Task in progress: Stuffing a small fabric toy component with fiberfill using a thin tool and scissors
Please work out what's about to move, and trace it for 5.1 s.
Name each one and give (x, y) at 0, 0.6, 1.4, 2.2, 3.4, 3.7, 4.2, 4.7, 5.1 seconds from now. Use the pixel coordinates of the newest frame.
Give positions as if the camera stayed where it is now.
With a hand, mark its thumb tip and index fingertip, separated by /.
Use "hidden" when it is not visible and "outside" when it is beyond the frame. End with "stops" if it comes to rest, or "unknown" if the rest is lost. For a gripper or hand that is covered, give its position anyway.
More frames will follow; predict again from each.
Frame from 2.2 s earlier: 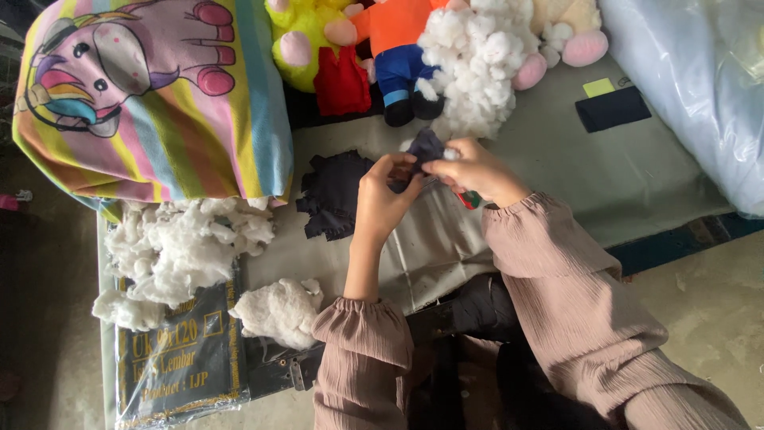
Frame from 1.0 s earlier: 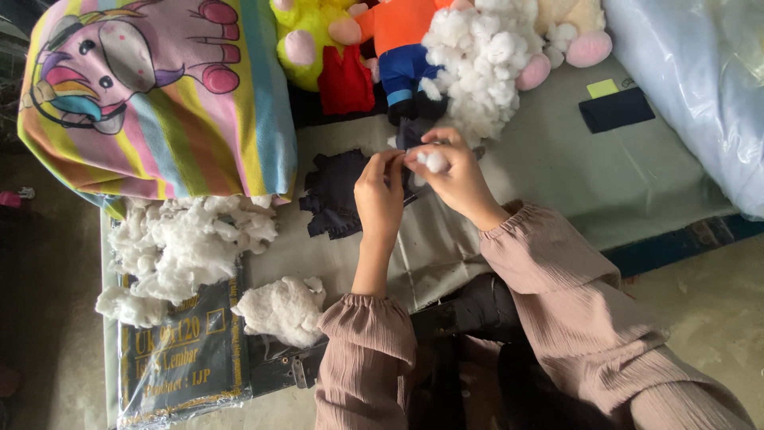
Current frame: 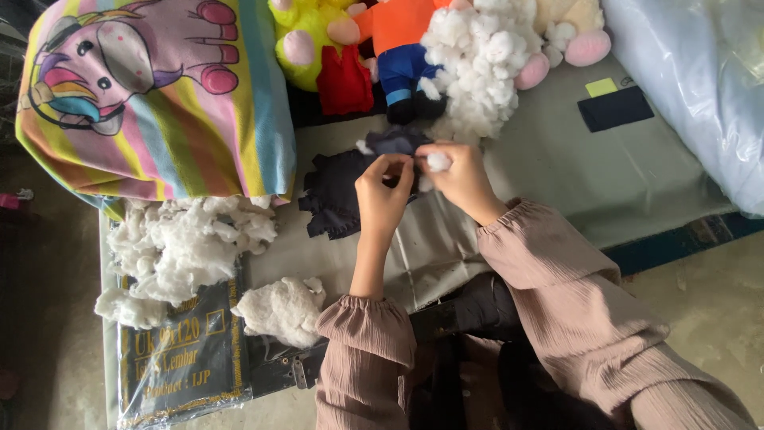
dark navy fabric toy piece: (396, 145) (412, 150) (395, 141) (407, 146) (423, 147) (425, 132) (377, 142) (387, 147) (375, 145)
wad of white fiberfill: (437, 161) (455, 151) (438, 152) (444, 163) (454, 160) (458, 156) (420, 155) (435, 148) (417, 153)
tiny white fiberfill tuft: (363, 147) (380, 153) (355, 141) (357, 133) (389, 187) (397, 201) stops
left hand: (409, 162)/(411, 160) (405, 164)/(408, 162) (418, 164)/(419, 163) (389, 157)/(389, 149) (406, 157)/(399, 144) (398, 153)/(366, 120) (395, 151)/(373, 143) (408, 157)/(379, 146) (399, 151)/(379, 150)
right hand: (419, 160)/(413, 154) (447, 123)/(441, 137) (429, 159)/(436, 154) (438, 154)/(438, 145) (438, 149)/(443, 136) (445, 141)/(448, 135) (415, 164)/(416, 142) (412, 162)/(424, 136) (414, 159)/(415, 146)

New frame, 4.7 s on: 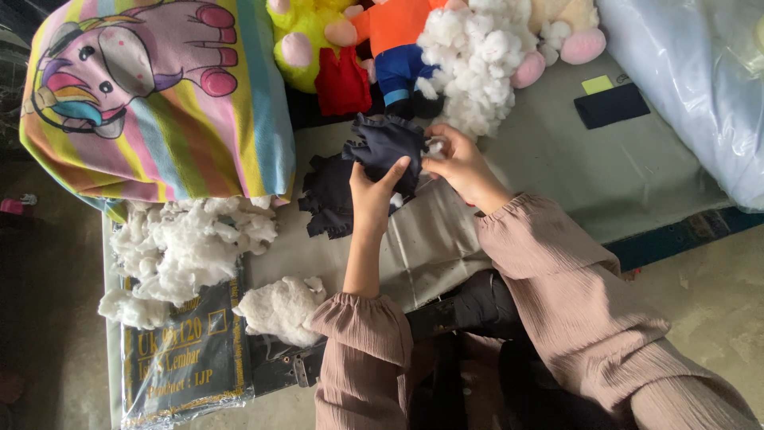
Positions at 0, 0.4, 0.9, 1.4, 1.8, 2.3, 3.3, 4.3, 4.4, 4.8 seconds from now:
dark navy fabric toy piece: (386, 147) (374, 146) (394, 151) (387, 150) (390, 150) (378, 147) (395, 142) (417, 139) (412, 140) (390, 150)
wad of white fiberfill: (433, 148) (415, 153) (429, 158) (420, 161) (428, 153) hidden hidden hidden hidden hidden
left hand: (407, 157)/(378, 147) (397, 151)/(378, 150) (421, 163)/(397, 155) (413, 160)/(397, 156) (419, 157)/(404, 160) (399, 155)/(393, 158) (386, 163)/(393, 171) (414, 164)/(413, 191) (410, 155)/(412, 175) (391, 151)/(388, 160)
right hand: (411, 162)/(422, 136) (413, 158)/(413, 146) (425, 161)/(427, 147) (415, 167)/(420, 151) (424, 156)/(425, 121) (415, 162)/(407, 152) (415, 169)/(403, 121) (421, 140)/(422, 123) (415, 149)/(422, 136) (408, 156)/(406, 143)

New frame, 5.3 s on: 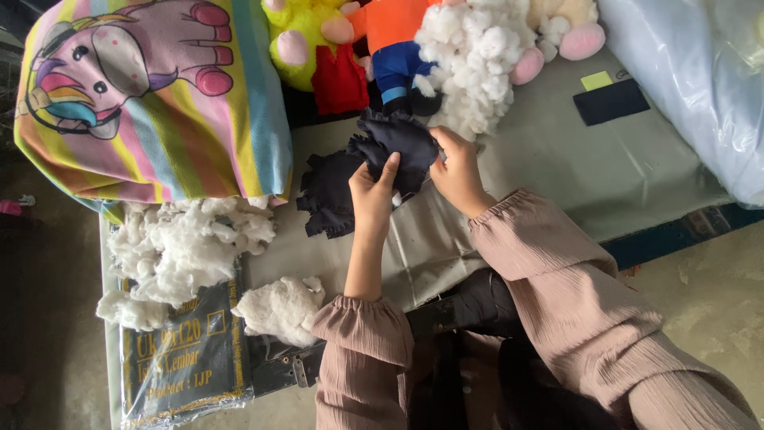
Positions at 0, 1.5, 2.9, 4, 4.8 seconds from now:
dark navy fabric toy piece: (396, 147) (404, 150) (380, 164) (368, 159) (358, 157)
small scissors with purple handles: hidden hidden (435, 174) (421, 158) (408, 155)
left hand: (397, 155)/(399, 166) (426, 160)/(413, 159) (374, 149)/(377, 158) (372, 145)/(353, 156) (351, 148)/(354, 148)
right hand: (429, 138)/(420, 138) (430, 144)/(427, 151) (442, 181)/(430, 157) (432, 163)/(427, 172) (418, 159)/(418, 171)

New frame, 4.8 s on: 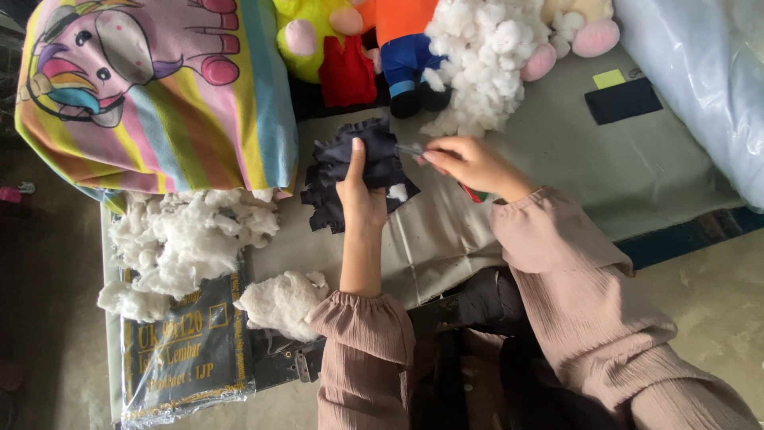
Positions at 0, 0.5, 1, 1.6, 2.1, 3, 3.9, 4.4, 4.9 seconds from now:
dark navy fabric toy piece: (364, 152) (372, 151) (373, 150) (376, 149) (386, 160) (389, 154) (400, 158) (407, 159) (390, 154)
small scissors with purple handles: (415, 150) (416, 158) (411, 158) (413, 154) (423, 157) (457, 188) stops
left hand: (358, 142)/(360, 142) (369, 150)/(364, 153) (357, 138)/(349, 134) (367, 139)/(355, 134) (385, 150)/(374, 142) (389, 147)/(383, 151) (411, 146)/(400, 153) (416, 149)/(405, 158) (401, 142)/(386, 146)
right hand: (426, 155)/(425, 167) (418, 156)/(420, 174) (416, 157)/(417, 174) (417, 155)/(420, 173) (430, 160)/(438, 177) (419, 166)/(417, 152) (427, 156)/(422, 138) (435, 148)/(436, 148) (437, 151)/(429, 125)

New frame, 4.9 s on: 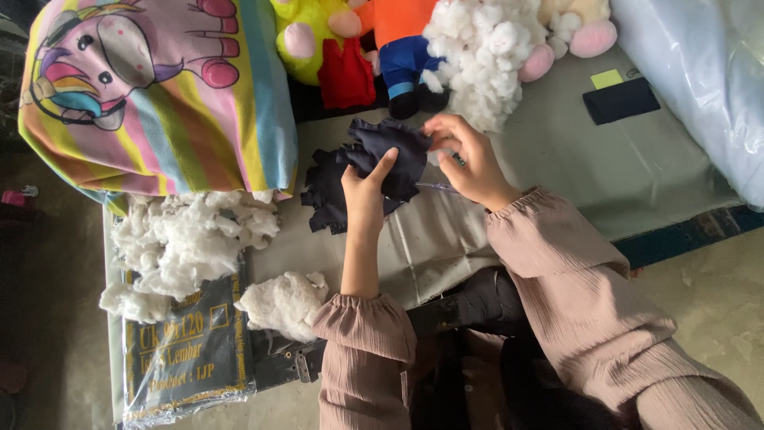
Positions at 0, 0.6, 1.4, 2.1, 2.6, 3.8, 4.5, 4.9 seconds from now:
dark navy fabric toy piece: (389, 155) (399, 148) (419, 151) (422, 152) (425, 157) (372, 152) (385, 154) (388, 157)
small scissors with purple handles: (443, 188) (443, 188) (443, 188) (443, 188) (443, 188) (446, 158) (448, 151) (438, 156)
left hand: (400, 144)/(385, 147) (410, 150)/(399, 159) (413, 158)/(410, 156) (432, 164)/(418, 161) (427, 167)/(418, 172) (351, 142)/(359, 159) (368, 141)/(373, 160) (378, 150)/(382, 159)
right hand: (436, 152)/(427, 126) (423, 155)/(427, 141) (420, 156)/(429, 155) (411, 135)/(432, 155) (427, 138)/(443, 159) (441, 174)/(442, 171) (444, 163)/(440, 164) (430, 166)/(429, 172)

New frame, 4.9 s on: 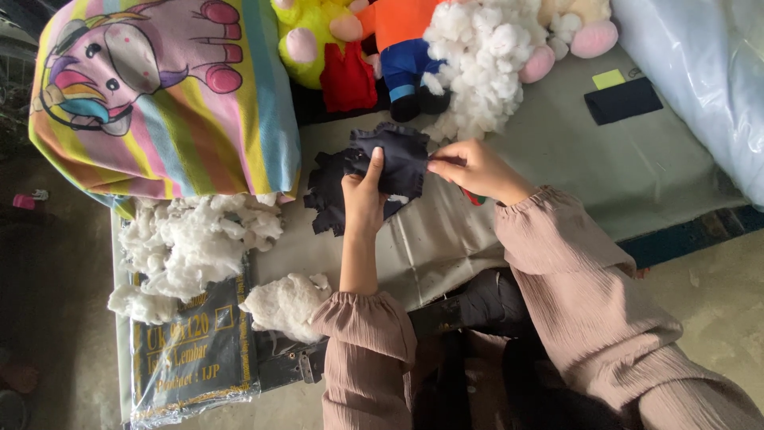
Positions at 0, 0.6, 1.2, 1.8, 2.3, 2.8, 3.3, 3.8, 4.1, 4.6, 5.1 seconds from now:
dark navy fabric toy piece: (390, 159) (378, 155) (396, 167) (391, 166) (390, 158) (378, 152) (394, 152) (398, 153) (398, 142) (401, 140) (393, 147)
small scissors with purple handles: (434, 158) (436, 156) (438, 164) (439, 161) (435, 158) (434, 159) (436, 164) (436, 166) (437, 156) (445, 146) (438, 157)
left hand: (380, 152)/(384, 161) (368, 147)/(363, 161) (394, 156)/(382, 161) (390, 149)/(381, 156) (382, 144)/(381, 146) (353, 149)/(364, 140) (368, 146)/(380, 136) (380, 154)/(376, 140) (381, 163)/(379, 156) (384, 155)/(392, 167) (392, 151)/(388, 156)
right hand: (432, 167)/(430, 173) (442, 167)/(451, 179) (438, 173)/(445, 183) (445, 169)/(444, 176) (441, 168)/(441, 172) (442, 171)/(443, 178) (438, 174)/(437, 178) (434, 175)/(436, 181) (438, 161)/(440, 168) (443, 152)/(441, 157) (435, 167)/(435, 160)

